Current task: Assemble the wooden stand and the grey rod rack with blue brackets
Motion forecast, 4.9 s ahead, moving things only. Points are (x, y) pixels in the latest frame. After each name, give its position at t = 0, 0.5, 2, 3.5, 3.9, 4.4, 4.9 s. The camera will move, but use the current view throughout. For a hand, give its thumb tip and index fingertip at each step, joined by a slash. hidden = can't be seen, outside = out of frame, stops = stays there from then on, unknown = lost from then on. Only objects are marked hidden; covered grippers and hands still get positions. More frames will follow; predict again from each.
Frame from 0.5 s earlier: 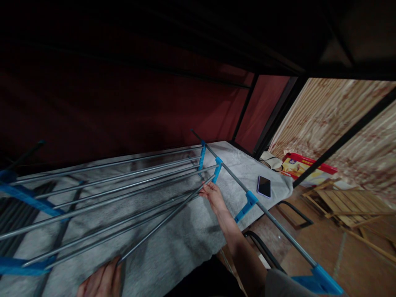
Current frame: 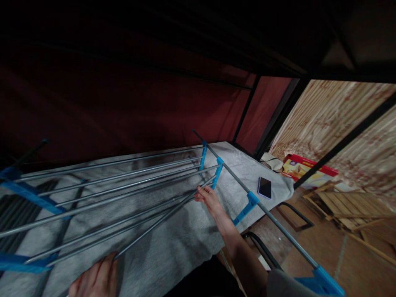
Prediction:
grey metal rod: (156, 224) (146, 218) (136, 217) (152, 204) (145, 211) (145, 209) (149, 206)
left hand: (114, 266)/(115, 253) (100, 252)/(101, 235) (19, 277)/(18, 276) outside outside outside outside
right hand: (198, 188)/(200, 192) (196, 186)/(198, 191) (188, 193)/(191, 193) (184, 200)/(182, 199) (149, 221)/(148, 220) (80, 245)/(63, 242) (79, 240)/(55, 241)

